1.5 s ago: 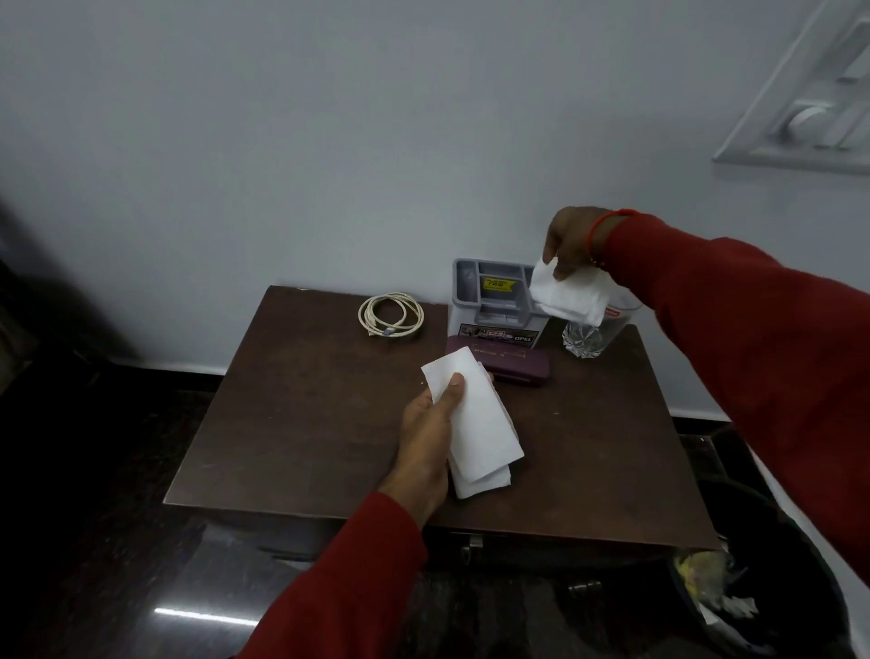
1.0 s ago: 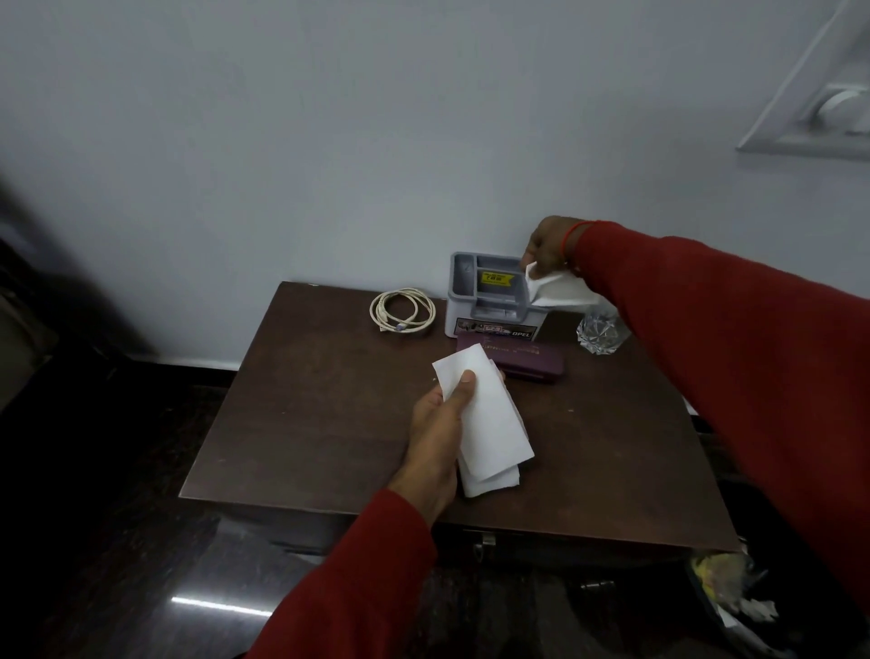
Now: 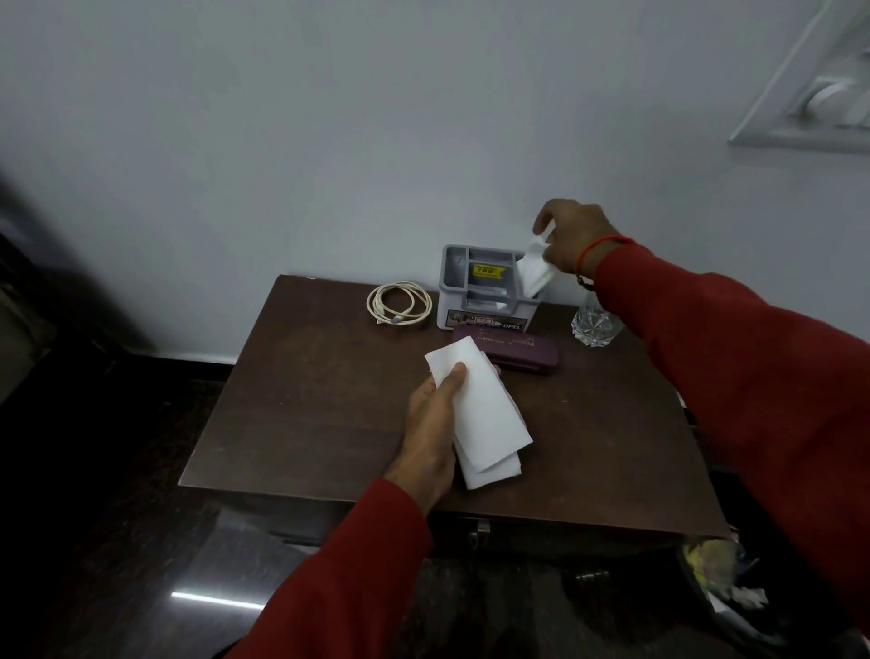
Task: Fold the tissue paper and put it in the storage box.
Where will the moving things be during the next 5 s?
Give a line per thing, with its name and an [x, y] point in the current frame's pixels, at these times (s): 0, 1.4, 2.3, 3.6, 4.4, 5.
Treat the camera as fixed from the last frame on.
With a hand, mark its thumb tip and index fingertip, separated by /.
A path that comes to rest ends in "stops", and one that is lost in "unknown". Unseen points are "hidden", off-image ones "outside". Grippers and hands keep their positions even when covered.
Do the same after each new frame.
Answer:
folded white tissue: [481, 402] [452, 372] [457, 328] [509, 234] [504, 237] [502, 240]
folded white tissue: [492, 472] [471, 423] [484, 372] [461, 342] stops
left hand: [465, 369]/[470, 371] [414, 348]/[425, 340] [393, 340]/[424, 327] [423, 351]/[406, 327] [428, 345]/[410, 320] [428, 346]/[411, 321]
right hand: [553, 253]/[541, 235] [482, 374]/[492, 365] [499, 326]/[490, 314] [545, 201]/[523, 203] [537, 203]/[508, 206] [528, 211]/[503, 215]

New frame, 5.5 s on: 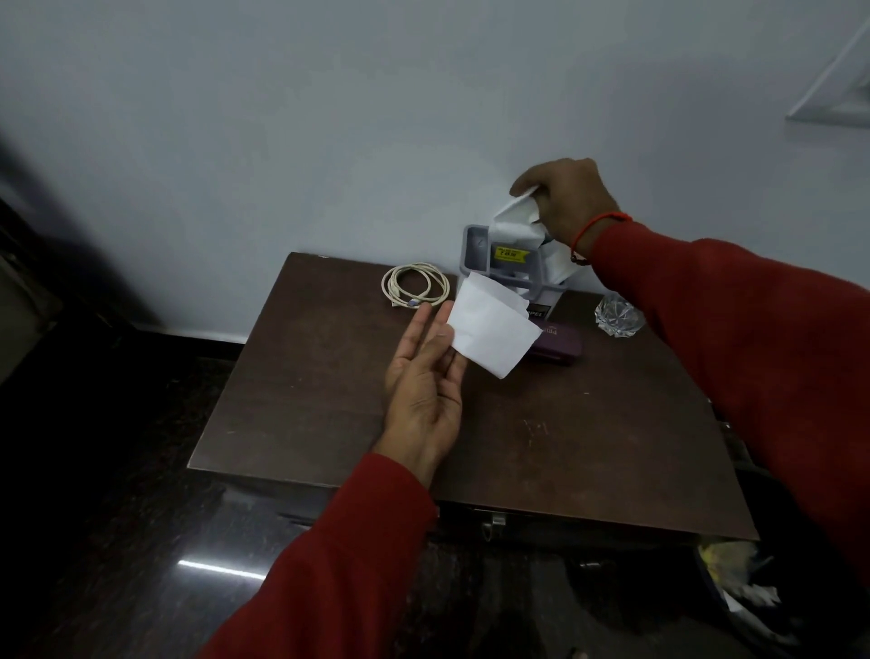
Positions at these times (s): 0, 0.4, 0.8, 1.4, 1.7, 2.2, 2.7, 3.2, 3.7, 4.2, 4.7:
folded white tissue: [518, 219] [515, 229] [527, 221] [526, 216] [526, 216] [507, 232] [511, 234] [504, 227] [512, 224] [512, 225] [504, 233]
right hand: [549, 189]/[521, 189] [550, 209]/[527, 208] [566, 193]/[548, 197] [551, 176]/[536, 178] [555, 179]/[540, 179] [526, 214]/[504, 210] [522, 250]/[527, 230] [510, 238]/[506, 228] [520, 223]/[517, 203] [530, 227]/[508, 221] [515, 238]/[493, 235]

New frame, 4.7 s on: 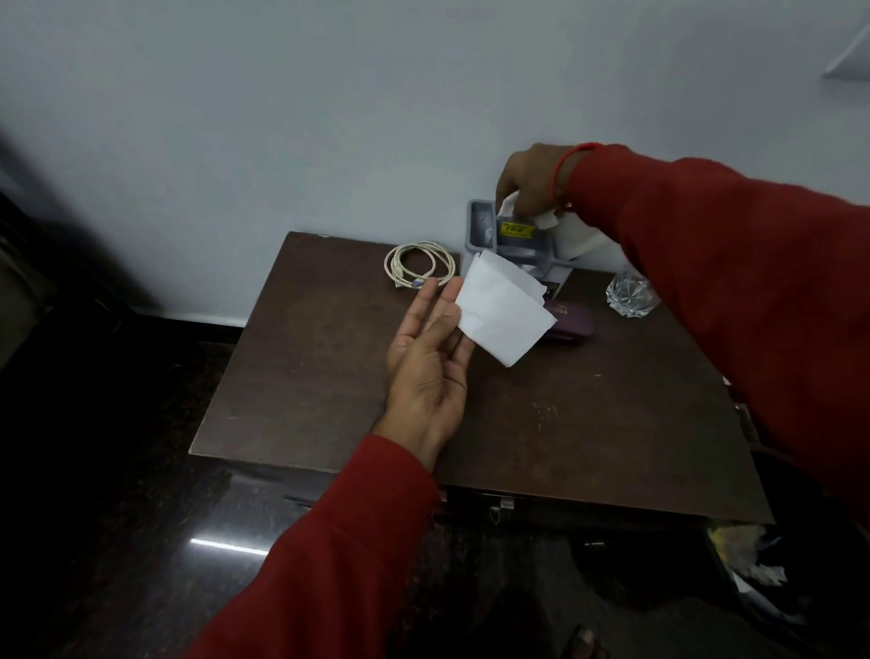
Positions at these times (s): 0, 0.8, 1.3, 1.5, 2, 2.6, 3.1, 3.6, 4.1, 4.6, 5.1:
folded white tissue: [504, 308] [500, 304] [488, 281] [475, 271] [509, 193] [487, 214] [493, 207] stops
clear drinking glass: [632, 292] [632, 292] [632, 292] [632, 292] [632, 292] [632, 292] [632, 292] [632, 292] [640, 265] [615, 262] [625, 265]
left hand: [462, 312]/[444, 281] [463, 310]/[439, 278] [450, 313]/[412, 277] [446, 312]/[410, 276] [432, 308]/[418, 281] [423, 312]/[412, 289] [419, 310]/[414, 289] [462, 324]/[457, 300] [487, 327]/[485, 306] [475, 328]/[474, 305] [487, 340]/[503, 319]
right hand: [524, 213]/[501, 211] [505, 159]/[524, 154] [504, 281]/[498, 260] [502, 269]/[518, 243] [556, 163]/[531, 155] [489, 195]/[483, 159] [527, 195]/[523, 202] [675, 261]/[717, 224] [610, 255]/[661, 216] [591, 252]/[644, 211] [643, 274]/[648, 260]

